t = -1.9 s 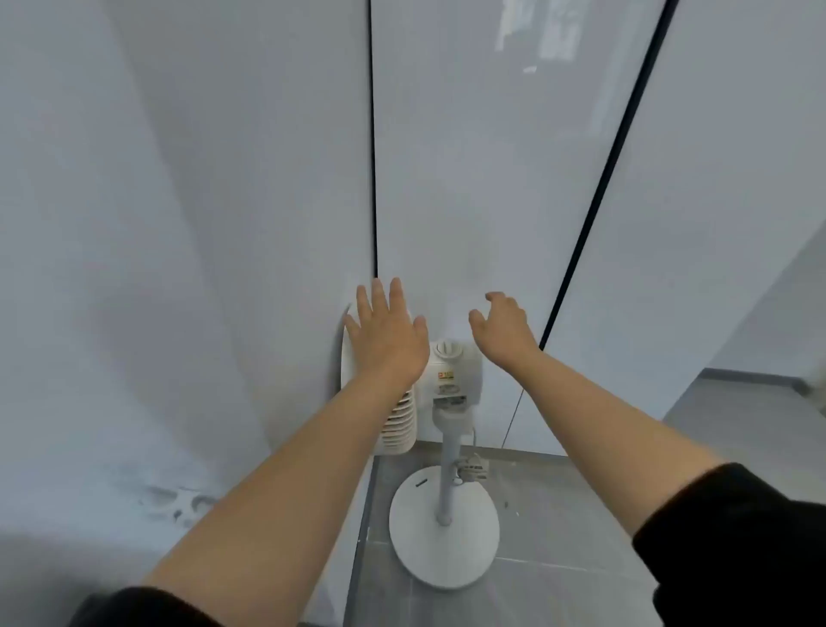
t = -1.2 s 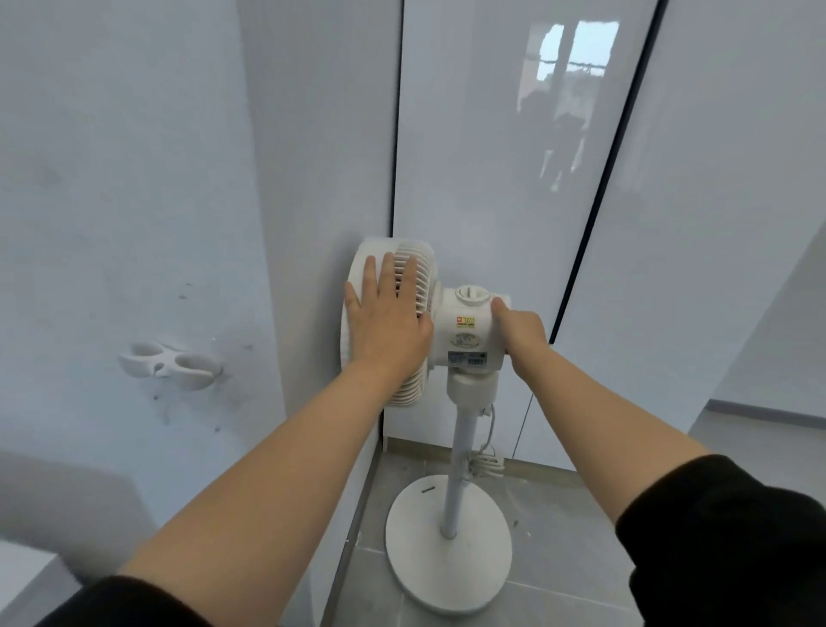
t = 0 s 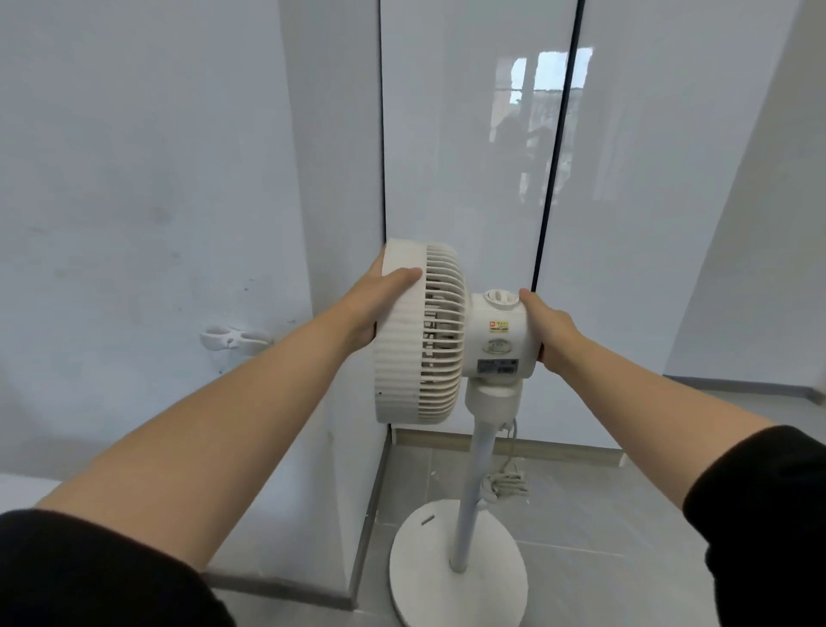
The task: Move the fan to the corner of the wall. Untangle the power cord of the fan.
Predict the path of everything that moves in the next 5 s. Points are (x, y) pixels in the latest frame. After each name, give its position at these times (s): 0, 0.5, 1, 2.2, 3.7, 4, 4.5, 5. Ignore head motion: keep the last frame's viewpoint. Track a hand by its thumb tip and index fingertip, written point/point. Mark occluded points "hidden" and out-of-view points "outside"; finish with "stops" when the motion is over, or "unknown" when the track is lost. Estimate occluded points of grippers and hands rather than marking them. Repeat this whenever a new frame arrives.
white pedestal fan: (488, 346) (436, 407) (375, 454) (179, 456) (68, 522) (73, 525) (120, 510) (120, 510)
coiled white power cord with plug: (506, 485) (486, 577) (464, 581) (318, 589) (337, 582) (381, 543) (406, 489) (379, 435)
left hand: (419, 270)/(420, 251) (332, 309)/(341, 305) (247, 309)/(251, 315) (41, 322)/(56, 334) (232, 420)/(220, 437) (225, 440)/(212, 464) (319, 528)/(322, 538) (356, 471)/(344, 458)
right hand: (517, 291)/(515, 313) (463, 337)/(464, 358) (412, 361)/(417, 381) (226, 376)/(235, 399) (281, 564)/(289, 592) (295, 529)/(324, 561) (348, 513)/(340, 514) (362, 402)/(353, 428)

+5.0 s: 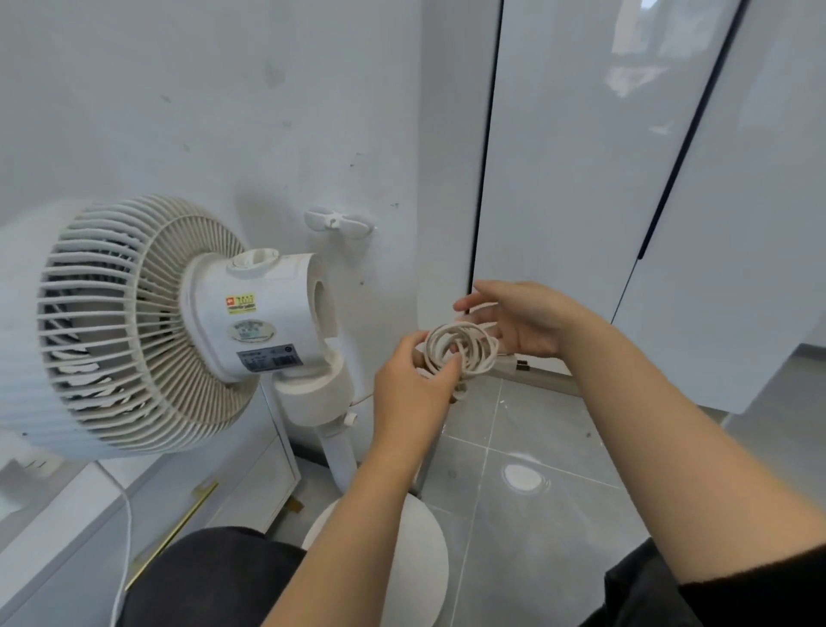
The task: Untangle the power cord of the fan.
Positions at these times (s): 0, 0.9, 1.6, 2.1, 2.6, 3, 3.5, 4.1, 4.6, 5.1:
coiled white power cord with plug: (460, 349) (468, 351) (460, 325) (465, 327) (443, 301) (420, 285) (421, 282) (447, 274) (453, 282) (422, 287)
left hand: (457, 351)/(445, 337) (469, 356)/(472, 338) (463, 349)/(469, 312) (470, 324)/(470, 326) (432, 270)/(443, 305) (413, 262)/(418, 276) (428, 238)/(419, 245) (390, 243)/(406, 223) (395, 288)/(413, 297) (395, 290)/(392, 295)
right hand: (467, 286)/(455, 312) (502, 317)/(492, 303) (476, 320)/(471, 298) (481, 318)/(469, 295) (456, 283)/(463, 272) (419, 282)/(420, 285) (429, 254)/(422, 271) (434, 274)/(421, 269) (451, 265)/(469, 248) (435, 255)/(422, 241)

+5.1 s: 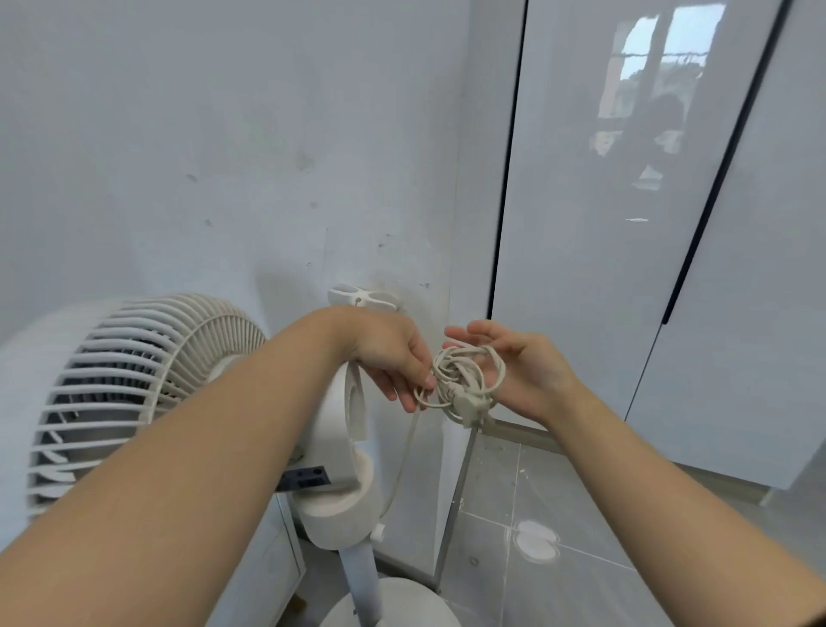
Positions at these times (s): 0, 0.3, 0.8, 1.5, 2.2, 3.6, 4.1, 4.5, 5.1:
coiled white power cord with plug: (463, 381) (455, 387) (465, 409) (439, 424) (466, 427) (452, 425) (455, 425) (449, 417) (495, 430)
left hand: (433, 384)/(431, 392) (430, 385)/(429, 386) (434, 392)/(428, 393) (422, 373)/(415, 380) (418, 387)/(421, 398) (417, 361)/(406, 373) (423, 361)/(411, 376) (421, 367)/(411, 383) (427, 389)/(435, 386)
right hand: (475, 345)/(463, 332) (469, 392)/(434, 352) (441, 389)/(445, 391) (411, 443)/(451, 417) (454, 400)/(467, 411) (442, 427)/(451, 438) (453, 415)/(458, 418) (438, 419)/(477, 431) (474, 393)/(476, 412)

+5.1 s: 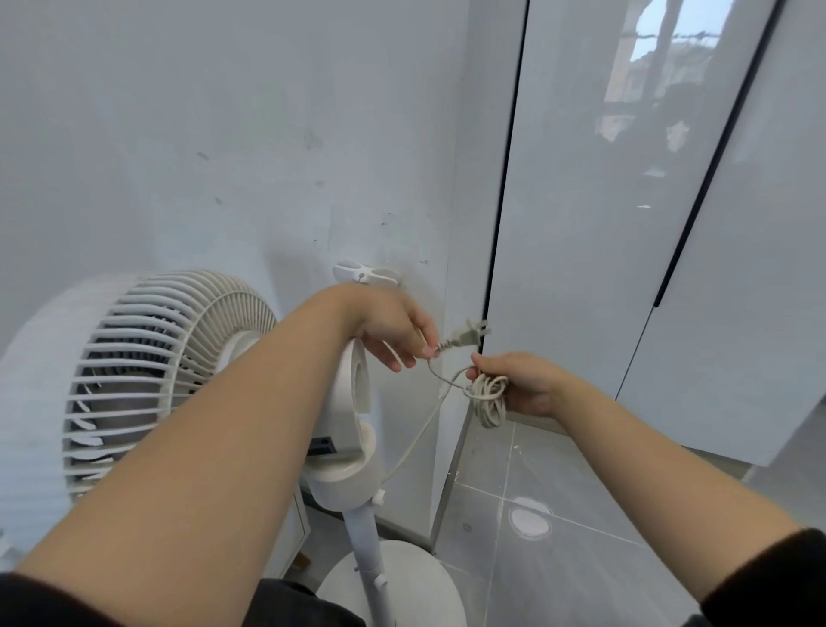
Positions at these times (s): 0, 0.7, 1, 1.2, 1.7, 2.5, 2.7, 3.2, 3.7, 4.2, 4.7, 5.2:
coiled white power cord with plug: (485, 393) (474, 352) (485, 360) (484, 365) (473, 337) (473, 320) (464, 326) (469, 333) (473, 340) (470, 329) (459, 327) (455, 336)
left hand: (424, 355)/(431, 351) (420, 354)/(429, 365) (440, 355)/(434, 369) (434, 348)/(427, 364) (421, 337)/(413, 358) (461, 319)/(455, 334) (455, 326)/(448, 332) (461, 327)/(454, 338) (464, 330)/(454, 345) (461, 317)/(452, 311) (456, 316)/(451, 315) (438, 293)/(445, 297)
right hand: (468, 362)/(469, 378) (475, 345)/(455, 348) (448, 345)/(453, 337) (449, 330)/(463, 357) (497, 362)/(456, 333) (491, 325)/(469, 297) (494, 321)/(505, 332) (498, 334)/(494, 332) (478, 328)/(468, 334) (475, 332)/(472, 329) (464, 322)/(465, 323) (466, 340)/(463, 341)

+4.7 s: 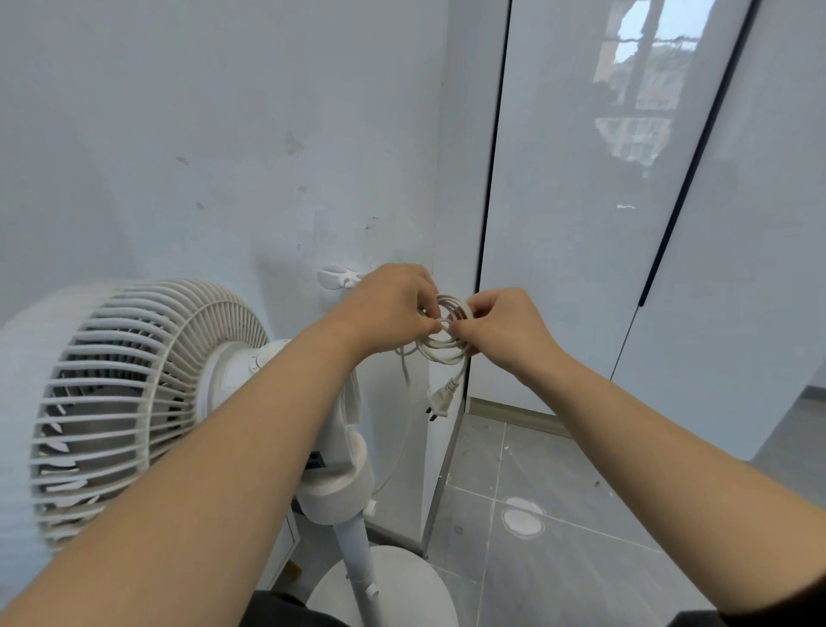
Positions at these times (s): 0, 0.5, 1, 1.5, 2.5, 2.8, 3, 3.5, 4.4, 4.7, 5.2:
coiled white power cord with plug: (444, 332) (440, 341) (443, 348) (448, 357) (451, 351) (463, 358) (467, 358) (478, 351) (447, 363) (453, 355) (457, 358)
left hand: (441, 321)/(435, 320) (422, 298)/(429, 302) (451, 325)/(427, 339) (425, 314)/(434, 320) (442, 310)/(432, 339) (425, 298)/(423, 326) (435, 278)/(420, 326) (435, 334)/(443, 319) (427, 337)/(426, 354) (429, 337)/(426, 357) (427, 327)/(427, 326)
right hand: (449, 327)/(450, 327) (451, 344)/(448, 346) (459, 333)/(467, 346) (455, 362)/(432, 360) (460, 341)/(454, 342) (475, 355)/(473, 358) (480, 354)/(476, 357) (482, 331)/(470, 334) (433, 369)/(457, 361) (460, 341)/(459, 343) (472, 345)/(462, 349)

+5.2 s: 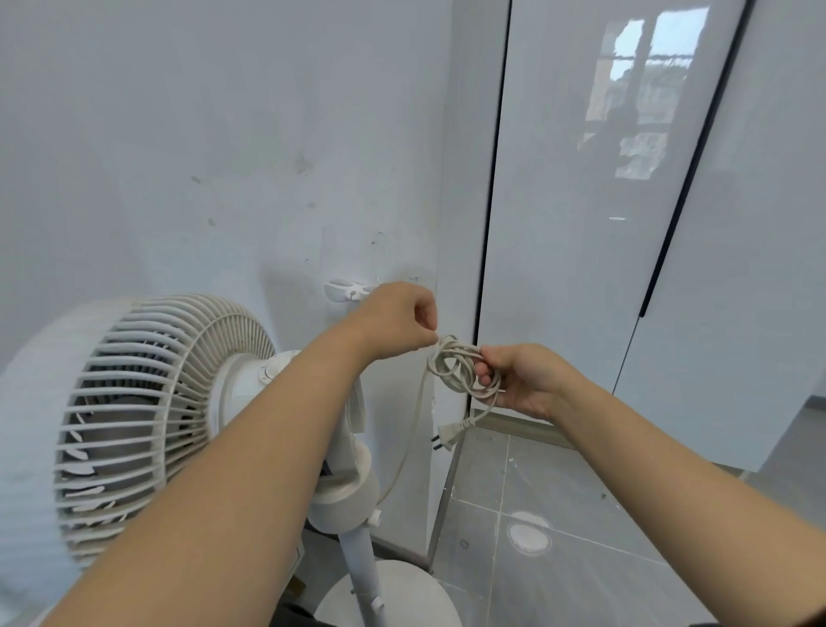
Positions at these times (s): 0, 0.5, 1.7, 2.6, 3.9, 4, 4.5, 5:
coiled white power cord with plug: (462, 367) (457, 370) (457, 364) (461, 362) (492, 393) (493, 400) (503, 416) (491, 413)
left hand: (432, 338)/(432, 337) (443, 357)/(441, 345) (457, 339)/(436, 344) (435, 301)/(433, 314) (460, 329)/(451, 349) (459, 332)/(451, 350) (460, 361)/(466, 362) (450, 340)/(446, 339)
right hand: (476, 355)/(466, 359) (465, 347)/(455, 360) (472, 332)/(467, 352) (484, 350)/(472, 353) (488, 355)/(484, 378) (474, 348)/(464, 377) (468, 379)/(489, 391) (487, 389)/(471, 386)

